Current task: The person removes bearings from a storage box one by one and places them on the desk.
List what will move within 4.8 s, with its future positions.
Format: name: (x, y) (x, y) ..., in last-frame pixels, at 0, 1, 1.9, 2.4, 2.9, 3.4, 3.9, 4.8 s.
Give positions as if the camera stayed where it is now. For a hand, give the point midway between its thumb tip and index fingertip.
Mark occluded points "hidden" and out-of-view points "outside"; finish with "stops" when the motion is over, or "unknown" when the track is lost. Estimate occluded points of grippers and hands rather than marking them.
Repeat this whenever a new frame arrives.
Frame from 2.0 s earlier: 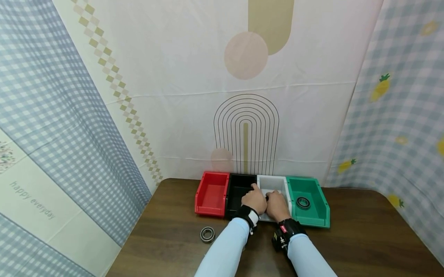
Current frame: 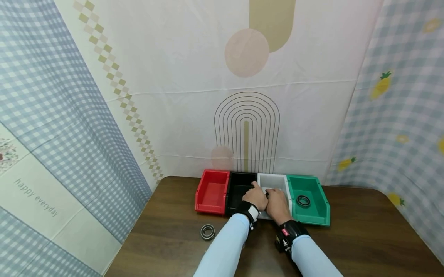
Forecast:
metal ball bearing: (268, 195) (268, 195) (268, 196) (269, 197) (270, 199) (271, 202) (272, 208) (274, 226)
right hand: (268, 194) (268, 194) (267, 197) (266, 197) (268, 198) (269, 199) (270, 204) (272, 225)

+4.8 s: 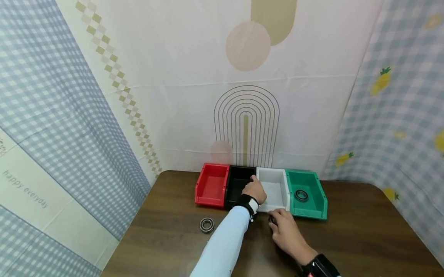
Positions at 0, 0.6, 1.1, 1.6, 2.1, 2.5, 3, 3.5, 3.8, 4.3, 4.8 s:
metal ball bearing: (273, 220) (271, 232) (269, 236) stops
right hand: (270, 219) (269, 233) (267, 237) stops

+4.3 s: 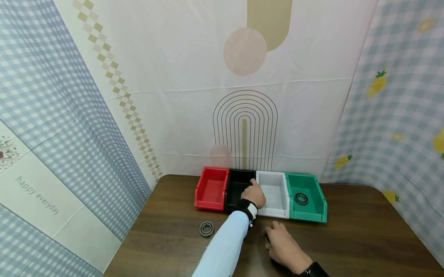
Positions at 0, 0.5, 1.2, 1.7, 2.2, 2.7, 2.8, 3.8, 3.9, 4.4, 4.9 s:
left hand: (258, 187) (258, 187) (258, 187) (258, 186) (258, 186) (258, 186) (258, 186) (258, 186) (258, 187) (260, 191) (266, 212)
right hand: (267, 241) (267, 241) (267, 241) (267, 241) (267, 241) (267, 241) (267, 241) (267, 240) (267, 240) (266, 237) (276, 223)

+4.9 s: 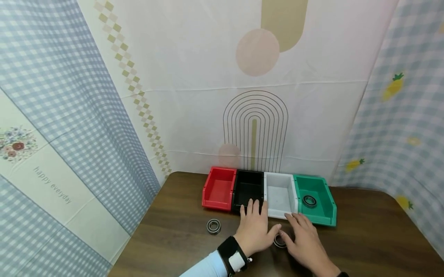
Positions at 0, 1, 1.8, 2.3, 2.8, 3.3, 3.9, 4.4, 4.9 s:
left hand: (273, 212) (269, 201) (280, 210) (285, 209) (301, 197) (302, 189) (299, 190) stops
right hand: (283, 224) (298, 221) (309, 221) (311, 219) (318, 218) (320, 219) (318, 218) stops

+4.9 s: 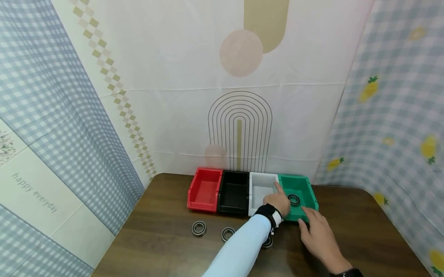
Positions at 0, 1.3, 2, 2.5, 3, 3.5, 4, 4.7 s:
right hand: (301, 213) (295, 201) (292, 198) stops

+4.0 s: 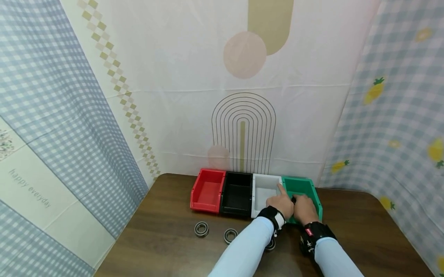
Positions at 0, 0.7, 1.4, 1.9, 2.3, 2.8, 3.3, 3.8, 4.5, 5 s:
metal ball bearing: (294, 200) (294, 199) (294, 199) (294, 200) (294, 199) (294, 199) (294, 199) (295, 198) (296, 202) (298, 208)

